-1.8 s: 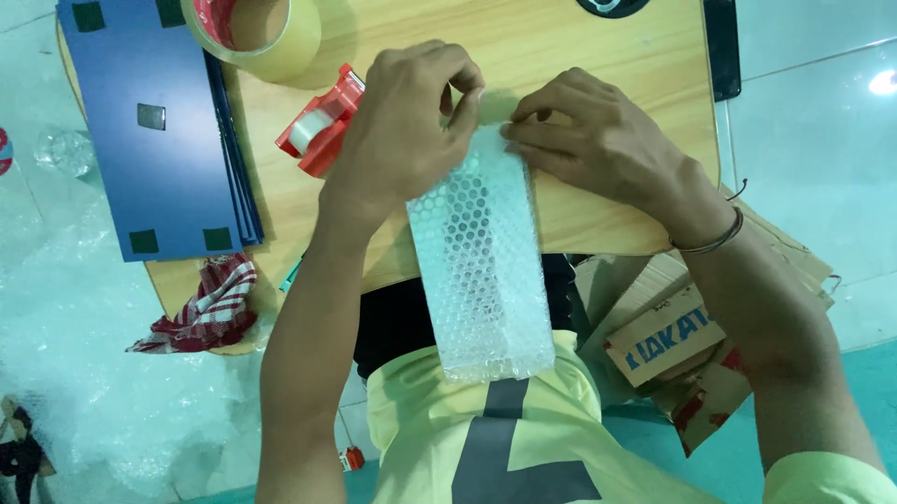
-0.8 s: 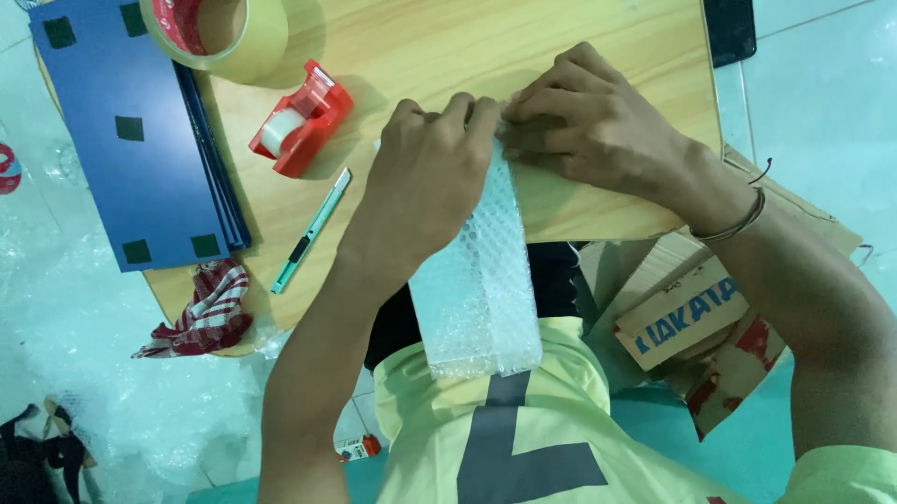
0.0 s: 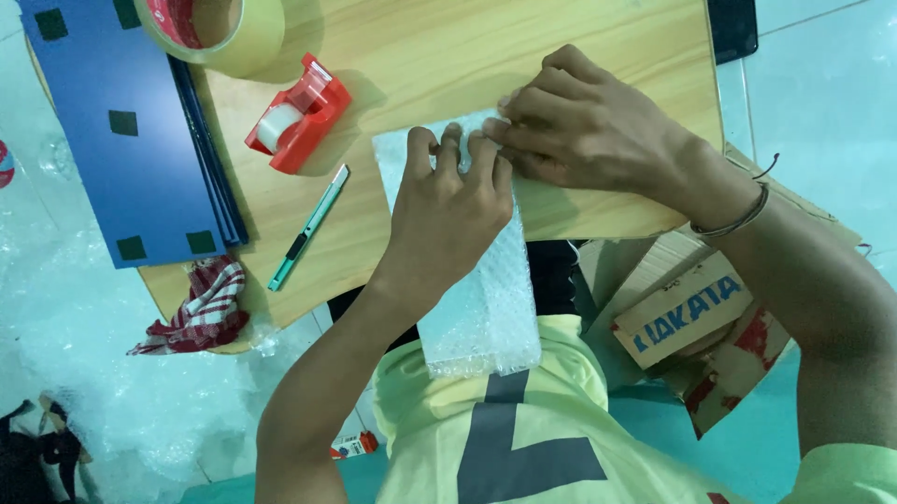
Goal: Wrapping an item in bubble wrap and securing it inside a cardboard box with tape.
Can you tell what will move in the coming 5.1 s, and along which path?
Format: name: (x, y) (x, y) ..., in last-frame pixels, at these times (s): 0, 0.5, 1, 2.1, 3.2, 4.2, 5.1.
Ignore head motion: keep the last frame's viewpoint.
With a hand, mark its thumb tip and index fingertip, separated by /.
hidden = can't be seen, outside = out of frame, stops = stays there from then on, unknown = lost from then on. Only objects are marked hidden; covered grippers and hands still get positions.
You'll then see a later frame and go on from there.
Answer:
bubble-wrapped flat package: (464, 245) (465, 244) (464, 243) (469, 231) (480, 228) (536, 221) (477, 231)
left hand: (468, 160)/(479, 162) (489, 161)/(503, 158) (487, 167)/(506, 164) (383, 243)/(351, 224) (422, 359)/(433, 326) (477, 370)/(476, 316) (371, 193)/(339, 261)
right hand: (510, 150)/(491, 121) (506, 143)/(502, 123) (503, 140)/(502, 124) (486, 145)/(486, 89) (496, 268)/(479, 212) (575, 315)/(575, 228) (454, 114)/(443, 100)

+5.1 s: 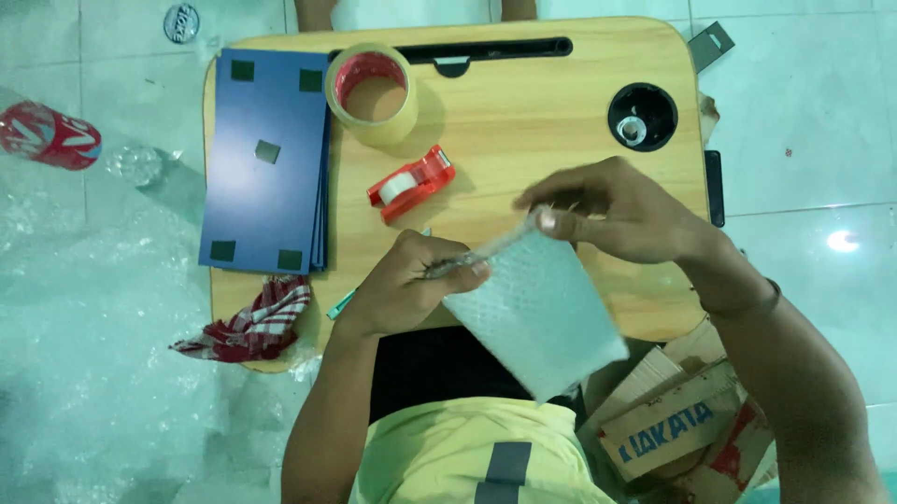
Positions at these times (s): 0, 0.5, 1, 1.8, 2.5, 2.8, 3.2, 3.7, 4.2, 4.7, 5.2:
bubble-wrapped flat package: (537, 305) (517, 284) (524, 272) stops
red tape dispenser: (412, 183) (412, 183) (412, 183) (428, 189) (424, 195) (432, 194) (436, 194) (431, 194) (430, 197) (431, 200) (434, 205)
left hand: (486, 256)/(439, 304) (498, 216)/(485, 209) (449, 216)/(426, 188) (436, 221)/(404, 163) (426, 210)/(427, 168) (429, 209)/(429, 169) (428, 213)/(425, 172) (405, 221)/(402, 173) (410, 206)/(408, 170) (423, 212)/(404, 173) (423, 214)/(404, 175)
right hand: (543, 219)/(525, 209) (549, 211)/(551, 222) (551, 188)/(556, 186) (473, 201)/(467, 142) (455, 192)/(467, 187) (465, 187)/(470, 190) (476, 190)/(479, 195) (491, 185)/(488, 190) (492, 183)/(494, 202) (490, 201)/(496, 205) (488, 209)/(491, 210)

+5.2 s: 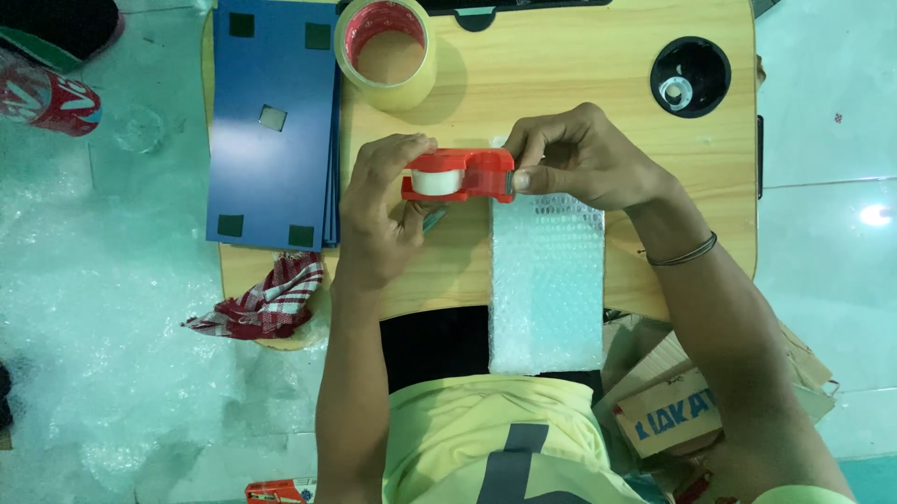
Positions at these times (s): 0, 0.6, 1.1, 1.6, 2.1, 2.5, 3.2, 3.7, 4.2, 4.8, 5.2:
bubble-wrapped flat package: (548, 256) (548, 256) (548, 256) (548, 256) (548, 256) (548, 256) (551, 265) (569, 262) (576, 264) (572, 265) (568, 266)
red tape dispenser: (458, 175) (442, 174) (423, 151) (429, 162) (454, 161) stops
left hand: (445, 185)/(428, 141) (444, 188)/(413, 130) (396, 192)/(393, 121) (458, 202)/(417, 137) (493, 195)/(511, 200) (454, 167)/(448, 152) (506, 229)/(515, 227) (496, 181)/(504, 173) (529, 143)/(540, 135) (524, 164)/(532, 163) (523, 144)/(531, 143)
right hand: (516, 181)/(519, 182) (520, 168)/(525, 177) (535, 167)/(529, 148) (536, 214)/(498, 111) (536, 215)/(485, 118) (529, 162)/(541, 96) (524, 196)/(554, 154) (559, 175)/(551, 167) (559, 192)/(557, 173) (559, 189)/(557, 171) (552, 191)/(553, 172)

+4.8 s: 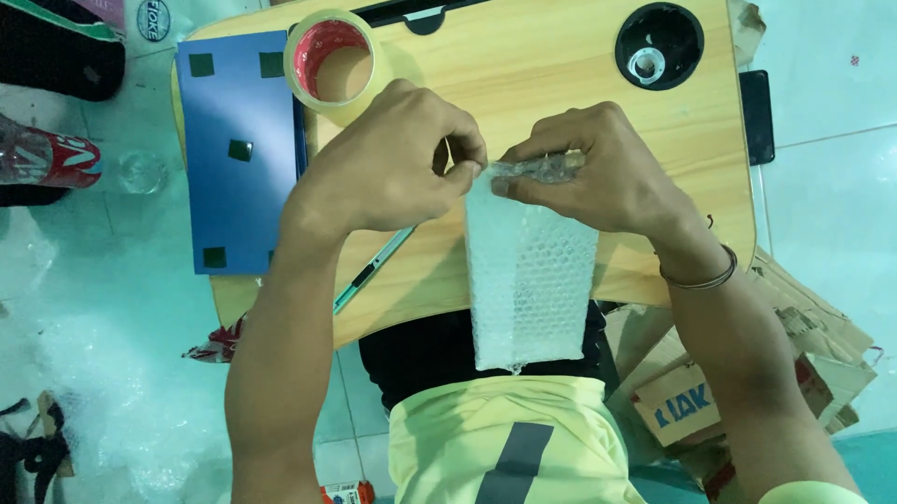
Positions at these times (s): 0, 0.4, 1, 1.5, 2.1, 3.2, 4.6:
left hand: (463, 172)/(474, 170) (459, 152)/(470, 149) (461, 162)/(476, 154) (463, 177)/(475, 179) (469, 187)/(472, 185) (467, 225)/(482, 195) (497, 235)/(479, 192)
right hand: (515, 189)/(511, 170) (508, 191)/(506, 172) (508, 201)/(506, 180) (508, 202)/(498, 177) (507, 198)/(501, 178) (491, 181)/(493, 162) (487, 189)/(492, 161)

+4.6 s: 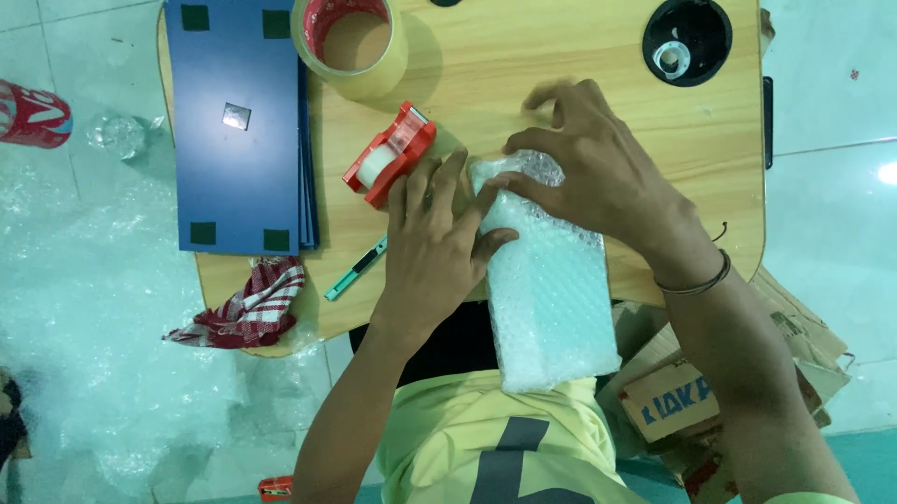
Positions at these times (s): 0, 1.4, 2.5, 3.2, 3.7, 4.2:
red tape dispenser: (390, 155) (493, 124) (483, 130) (484, 137) (489, 144) (482, 142)
left hand: (517, 229)/(498, 183) (463, 143)/(492, 103) (457, 152)/(480, 104) (463, 158)/(471, 110) (472, 169)/(473, 115) (470, 165)/(470, 110)
right hand: (506, 180)/(513, 151) (520, 142)/(526, 90) (543, 143)/(550, 144) (559, 139)/(555, 145) (551, 143)/(557, 140) (539, 137)/(548, 140)

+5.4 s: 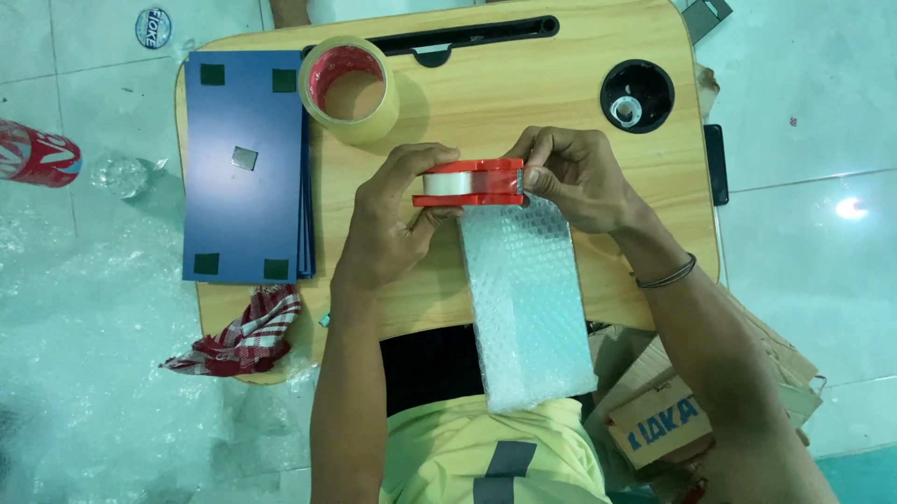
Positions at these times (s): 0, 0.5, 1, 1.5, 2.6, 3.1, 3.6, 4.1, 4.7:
bubble-wrapped flat package: (527, 293) (527, 293) (527, 293) (527, 293) (528, 293) (537, 291) (550, 292) (547, 300) (540, 315)
red tape dispenser: (469, 182) (435, 167) (432, 183) (472, 178) stops
left hand: (462, 205)/(457, 154) (434, 190)/(414, 142) (427, 227)/(415, 159) (523, 198)/(544, 184) (494, 157)/(491, 162) (548, 193)/(543, 193) (548, 220)/(541, 220) (542, 222)/(559, 227) (546, 246)/(544, 232)
right hand: (525, 173)/(524, 180) (547, 165)/(535, 165) (541, 196)/(526, 89) (554, 202)/(523, 99) (559, 204)/(560, 189) (563, 223)/(562, 205) (559, 222)/(561, 206) (563, 223)/(561, 204) (568, 220)/(564, 188)

